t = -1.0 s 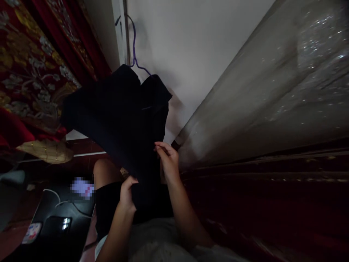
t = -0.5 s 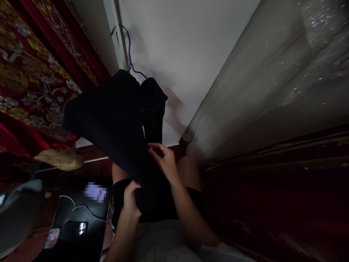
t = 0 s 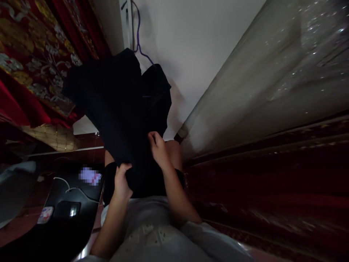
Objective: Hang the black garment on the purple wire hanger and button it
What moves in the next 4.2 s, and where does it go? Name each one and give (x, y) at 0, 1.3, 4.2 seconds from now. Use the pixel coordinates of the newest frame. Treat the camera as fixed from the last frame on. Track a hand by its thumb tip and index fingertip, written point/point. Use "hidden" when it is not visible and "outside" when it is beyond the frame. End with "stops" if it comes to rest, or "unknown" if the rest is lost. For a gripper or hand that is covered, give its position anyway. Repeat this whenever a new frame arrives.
black garment: (124, 113) (151, 116) (137, 126)
right hand: (148, 134)/(146, 139) (140, 67)/(142, 78) (162, 89)/(163, 91)

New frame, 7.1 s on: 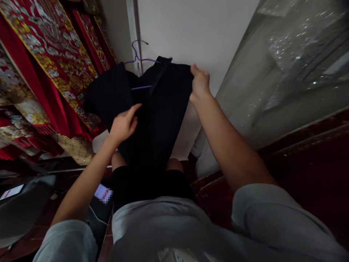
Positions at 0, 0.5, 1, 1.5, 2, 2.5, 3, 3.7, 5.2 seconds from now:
black garment: (146, 116) (152, 115) (155, 125) (151, 126) (151, 124) (148, 124) (146, 126) (151, 128) (148, 144)
left hand: (134, 118)/(139, 106) (146, 136)/(145, 133) (152, 152)/(137, 141) (155, 154)/(148, 151) (157, 152)/(149, 144) (150, 154)/(142, 150) (153, 154)/(146, 150) (148, 88)/(146, 92) (145, 114)/(146, 117)

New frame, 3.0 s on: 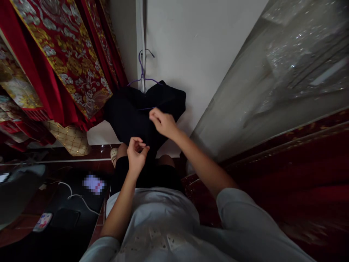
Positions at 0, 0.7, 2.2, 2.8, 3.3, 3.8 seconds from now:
black garment: (145, 118) (149, 121) (145, 136) (144, 128) (151, 129) (154, 123)
purple wire hanger: (142, 78) (142, 78) (142, 78) (146, 78) (150, 76) (144, 76)
left hand: (149, 147)/(143, 143) (150, 79)/(147, 83) (145, 106)/(146, 109) (118, 127)/(113, 128) (124, 108)/(126, 109) (118, 96)/(122, 95)
right hand: (150, 115)/(149, 117) (153, 82)/(149, 82) (140, 118)/(140, 120) (154, 103)/(159, 104) (163, 105)/(165, 105) unknown

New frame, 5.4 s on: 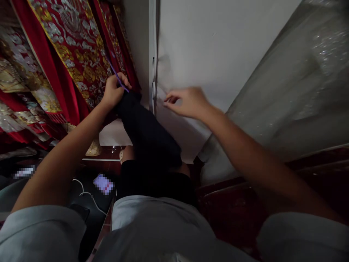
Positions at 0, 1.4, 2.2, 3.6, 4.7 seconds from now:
black garment: (147, 135) (146, 124) (165, 119) (156, 124) (170, 128)
purple wire hanger: (120, 82) (160, 80) stops
left hand: (127, 85)/(129, 85) (128, 138)/(130, 141) (161, 148)/(162, 146) (115, 97)/(119, 99) (148, 141)/(148, 136)
right hand: (162, 102)/(163, 102) (157, 129)/(165, 121) (162, 144)/(162, 149) (157, 125)/(160, 129) (160, 87)/(157, 86)

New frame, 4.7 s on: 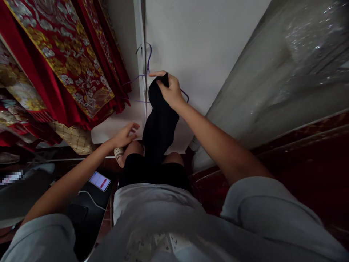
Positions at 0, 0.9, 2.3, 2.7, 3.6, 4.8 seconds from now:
black garment: (161, 120) (142, 136) (162, 111) (154, 114) (123, 140) (150, 115)
purple wire hanger: (148, 74) (148, 74) (147, 63) (149, 68) (111, 104) (145, 72)
left hand: (140, 134)/(140, 129) (119, 130)/(108, 135) (129, 82)/(129, 78) (127, 81)/(123, 89) (115, 119)/(117, 121) (151, 137)/(149, 137)
right hand: (149, 78)/(146, 77) (154, 100)/(158, 103) unknown

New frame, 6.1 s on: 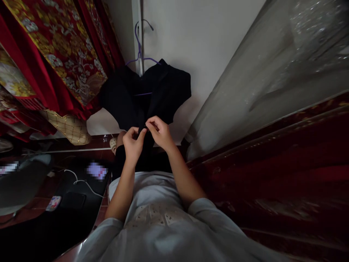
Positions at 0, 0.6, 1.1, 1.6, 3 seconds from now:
black garment: (145, 102) (146, 101) (148, 97) (130, 124) (131, 120)
left hand: (145, 129)/(143, 134) (145, 143)/(133, 136) (146, 134)/(145, 136) (20, 157)/(16, 143) (123, 39)/(121, 52)
right hand: (147, 122)/(147, 125) (158, 31)/(155, 39) (156, 41)/(155, 45) (153, 64)/(156, 68) (142, 106)/(141, 106)

